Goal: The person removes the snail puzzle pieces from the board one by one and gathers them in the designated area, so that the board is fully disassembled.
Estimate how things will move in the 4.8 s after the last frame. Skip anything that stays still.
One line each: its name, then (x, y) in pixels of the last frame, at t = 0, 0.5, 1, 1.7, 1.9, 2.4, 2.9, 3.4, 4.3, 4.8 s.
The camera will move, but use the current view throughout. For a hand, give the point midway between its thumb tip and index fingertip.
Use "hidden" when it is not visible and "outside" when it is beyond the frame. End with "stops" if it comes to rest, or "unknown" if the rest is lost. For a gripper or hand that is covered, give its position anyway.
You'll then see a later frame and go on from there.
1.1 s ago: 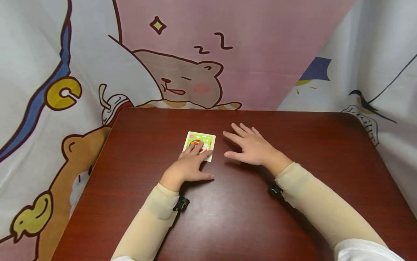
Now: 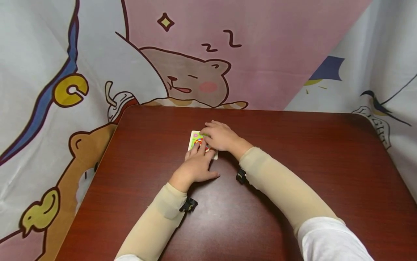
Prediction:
green corner puzzle piece with pink sun: (196, 135) (196, 135) (196, 135) (196, 135) (196, 136) (196, 135) (196, 134) (197, 134) (230, 134) (234, 136)
right hand: (206, 136) (202, 135) (201, 136) (202, 136) (201, 136) (201, 136) (200, 134) (201, 131) (236, 130) (240, 132)

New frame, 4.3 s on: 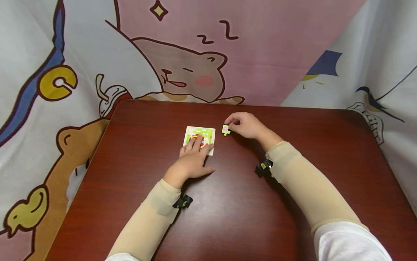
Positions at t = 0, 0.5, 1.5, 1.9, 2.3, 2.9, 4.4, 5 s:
right hand: (232, 125) (236, 127) (237, 126) (230, 126) (222, 126) (207, 130) stops

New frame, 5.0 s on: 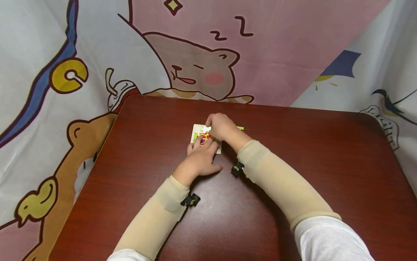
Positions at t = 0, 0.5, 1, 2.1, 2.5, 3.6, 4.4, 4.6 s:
green edge puzzle piece with white clouds: (207, 130) (206, 129) (207, 129) (239, 125) (247, 128) (253, 130) stops
right hand: (213, 129) (214, 129) (213, 129) (244, 123) (254, 125) (259, 128) (260, 127) (257, 123)

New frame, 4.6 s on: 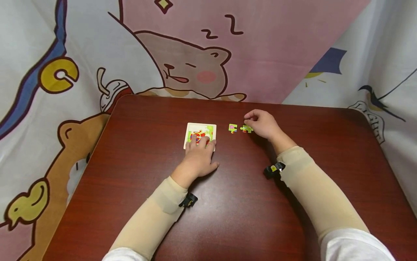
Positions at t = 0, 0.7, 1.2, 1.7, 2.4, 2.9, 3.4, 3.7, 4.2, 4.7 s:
green and white corner puzzle piece: (210, 129) (210, 129) (211, 130) (211, 130) (210, 129) (210, 129) (207, 129) (207, 129) (211, 129) (235, 124)
right hand: (250, 120) (216, 128) (214, 130) (214, 130) (215, 130) (214, 130) (211, 128) (211, 127) (216, 127) (240, 120)

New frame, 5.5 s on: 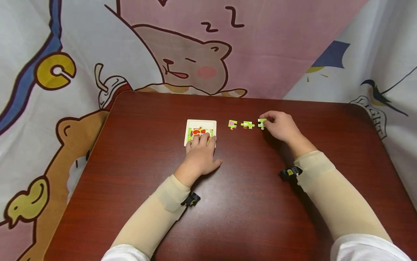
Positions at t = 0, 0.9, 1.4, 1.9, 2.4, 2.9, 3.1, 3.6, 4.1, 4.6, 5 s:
right hand: (268, 119) (271, 122) (265, 118) (237, 120) (207, 127) (203, 131) stops

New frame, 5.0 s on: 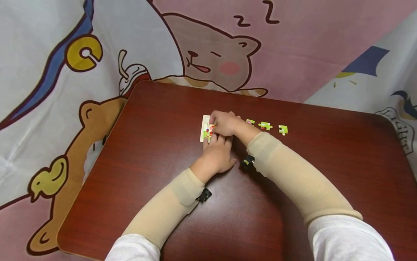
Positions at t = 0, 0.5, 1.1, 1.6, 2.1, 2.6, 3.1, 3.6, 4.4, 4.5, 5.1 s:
green and red snail shell puzzle piece: (208, 129) (209, 128) (210, 128) (215, 123) (227, 122) (240, 130) (248, 135) (249, 134) (249, 134) (249, 134) hidden
right hand: (216, 127) (216, 126) (215, 125) (223, 120) (234, 119) (248, 128) (255, 133) (257, 133) (249, 126) (243, 124) (226, 126)

